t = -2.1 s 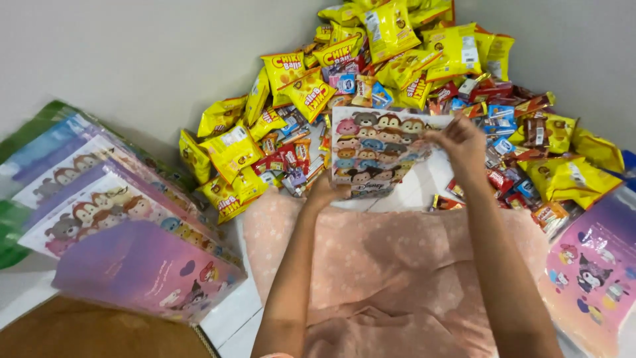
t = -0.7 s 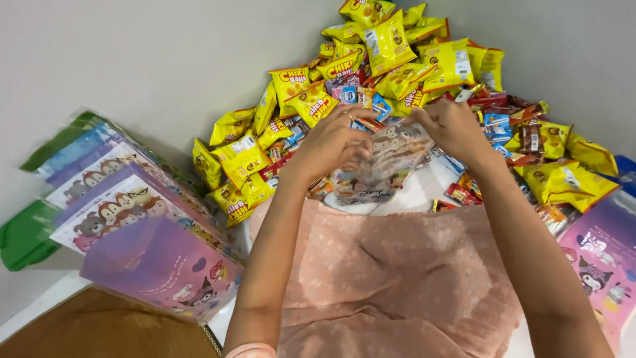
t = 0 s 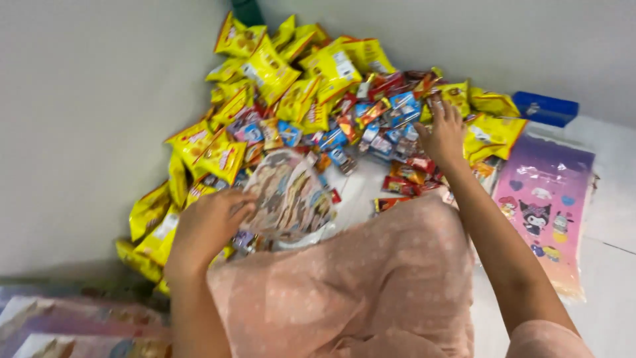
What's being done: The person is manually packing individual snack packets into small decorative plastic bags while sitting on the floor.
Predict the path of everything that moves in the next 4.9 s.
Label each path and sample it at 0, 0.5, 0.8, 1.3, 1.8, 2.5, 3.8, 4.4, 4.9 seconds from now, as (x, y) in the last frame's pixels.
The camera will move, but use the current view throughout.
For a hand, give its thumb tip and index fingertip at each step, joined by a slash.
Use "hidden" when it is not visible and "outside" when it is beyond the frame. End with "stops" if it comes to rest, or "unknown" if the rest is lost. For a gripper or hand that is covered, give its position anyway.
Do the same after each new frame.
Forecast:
Disney Tsum Tsum plastic bag: (289, 197) (282, 221) (281, 219) (291, 205) (285, 200) (292, 207) (290, 200) (306, 190) (217, 193)
yellow Chiki Balls packet: (491, 137) (476, 139) (463, 151) (447, 151) (444, 136) (260, 136) hidden hidden hidden
left hand: (254, 204)/(256, 203) (256, 206)/(259, 195) (256, 207)/(258, 195) (265, 210)/(268, 195) (239, 217)/(246, 192) (236, 213)/(243, 207) (258, 227)/(224, 186) (285, 203)/(255, 171) (62, 216)/(89, 231)
right hand: (412, 128)/(429, 104) (450, 162)/(477, 137) (465, 145)/(488, 144) (443, 156)/(464, 156) (441, 156)/(438, 139) (268, 160)/(260, 117) (305, 167)/(303, 161) (303, 165)/(305, 160) (382, 192)/(365, 189)

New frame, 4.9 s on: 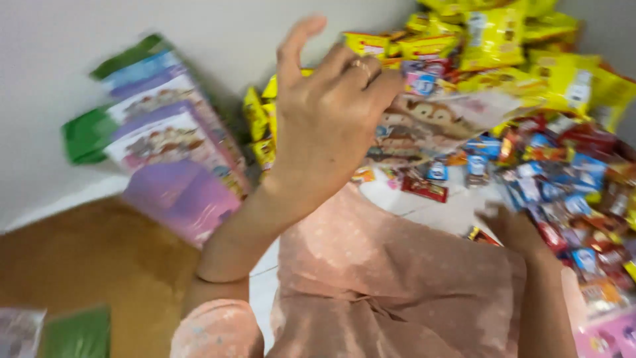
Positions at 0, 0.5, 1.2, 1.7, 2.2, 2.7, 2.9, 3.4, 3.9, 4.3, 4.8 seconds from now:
Disney Tsum Tsum plastic bag: (427, 129) (244, 160) (219, 213) (216, 215) (182, 211) (182, 211) (182, 211) (182, 211) (182, 211) (182, 211) hidden
bunch of small snack packets: hidden hidden hidden hidden (343, 149) (343, 149) (343, 149) (383, 144) (414, 106) (419, 118) hidden
yellow Chiki Balls packet: (291, 117) (291, 117) (291, 117) (291, 117) (291, 117) (291, 117) (291, 117) (302, 100) (307, 105) hidden hidden
left hand: (381, 64)/(387, 94) (94, 173)/(122, 159) (157, 181)/(164, 185) (177, 184)/(150, 162) (314, 180)/(311, 151) (293, 166)/(287, 131) (287, 167)/(294, 140) (348, 148)/(365, 127) (389, 101)/(408, 73) (397, 172)/(409, 149) (438, 224)/(464, 218)
right hand: (490, 227)/(477, 212) (466, 251)/(463, 241) (455, 238)/(485, 248) (460, 247)/(462, 241) (428, 235)/(448, 243) (411, 233)/(441, 233) (394, 211)/(414, 188) (366, 168)/(361, 150) (397, 136)/(391, 127) (490, 155)/(488, 141) (534, 300)/(545, 288)

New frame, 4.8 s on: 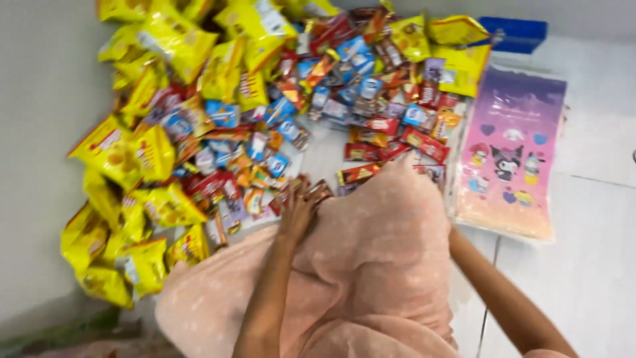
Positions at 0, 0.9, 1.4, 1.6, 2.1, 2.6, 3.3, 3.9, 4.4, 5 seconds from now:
yellow Chiki Balls packet: (460, 68) (460, 68) (460, 68) (460, 68) (451, 58) outside outside hidden hidden hidden
yellow Chiki Balls packet: (457, 30) (457, 30) (457, 30) (457, 30) (457, 30) (457, 30) (435, 41) (134, 61) (119, 146) (119, 146)
yellow Chiki Balls packet: (409, 38) (409, 38) (409, 38) (409, 38) (409, 38) (366, 9) (380, 35) stops
small blue milk carton: (418, 117) (418, 117) (418, 117) (418, 117) (418, 117) (418, 117) (418, 117) (418, 117) (418, 117) (397, 97)
orange snack packet: (445, 123) (445, 123) (445, 123) (445, 123) (445, 123) (445, 123) (445, 123) (445, 123) (440, 119) (276, 98)
red snack packet: hidden hidden hidden hidden hidden (432, 87) (432, 87) (446, 94) (444, 88) hidden
red and purple Good Time packet: (430, 83) (430, 83) (430, 83) (430, 83) (432, 72) outside hidden hidden hidden hidden
bunch of red snack packets: (378, 154) (350, 145) (312, 124) (314, 116) (311, 128) (304, 135) stops
left hand: (317, 208)/(326, 185) (312, 161)/(306, 142) (355, 166)/(340, 140) (364, 158)/(349, 127) (325, 155)/(321, 132) (307, 146)/(309, 139) (307, 151)/(310, 145) (307, 157)/(312, 144) (312, 149)/(306, 134) (316, 146)/(301, 128)
right hand: (431, 179)/(426, 164) (354, 144)/(350, 109) (315, 153)/(306, 110) (328, 125)/(314, 110) (424, 86)/(444, 51) (266, 45)/outside (451, 51)/(449, 56) (431, 123)/(436, 86) (444, 101)/(450, 101) (387, 102)/(392, 68)

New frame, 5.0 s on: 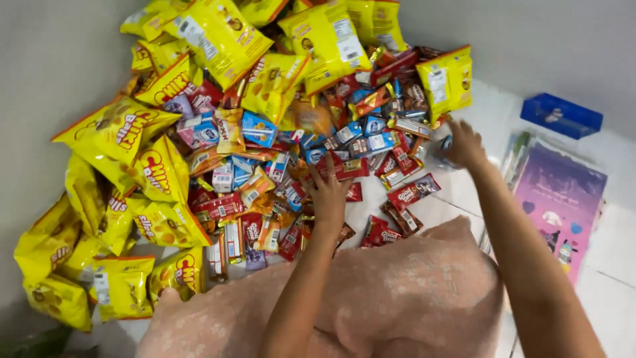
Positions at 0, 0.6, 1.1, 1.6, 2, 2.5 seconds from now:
small blue milk carton: (444, 149) (330, 123) (209, 95) (209, 95) hidden hidden
orange snack packet: (313, 116) (317, 145) (317, 145) (317, 145) hidden hidden
red and purple Good Time packet: (413, 191) (413, 191) (394, 184) hidden hidden hidden
bunch of red snack packets: (348, 171) (348, 171) (345, 173) (343, 180) (210, 107) (175, 117)
left hand: (353, 182)/(342, 161) (351, 186)/(331, 162) (347, 192)/(341, 172) (340, 188)/(333, 182) (232, 127)/(179, 84) (326, 251)/(340, 228)
right hand: (435, 152)/(447, 118) (401, 101)/(404, 51) (407, 190)/(388, 135) (404, 157)/(400, 131) (310, 120)/(318, 40) (382, 208)/(388, 189)

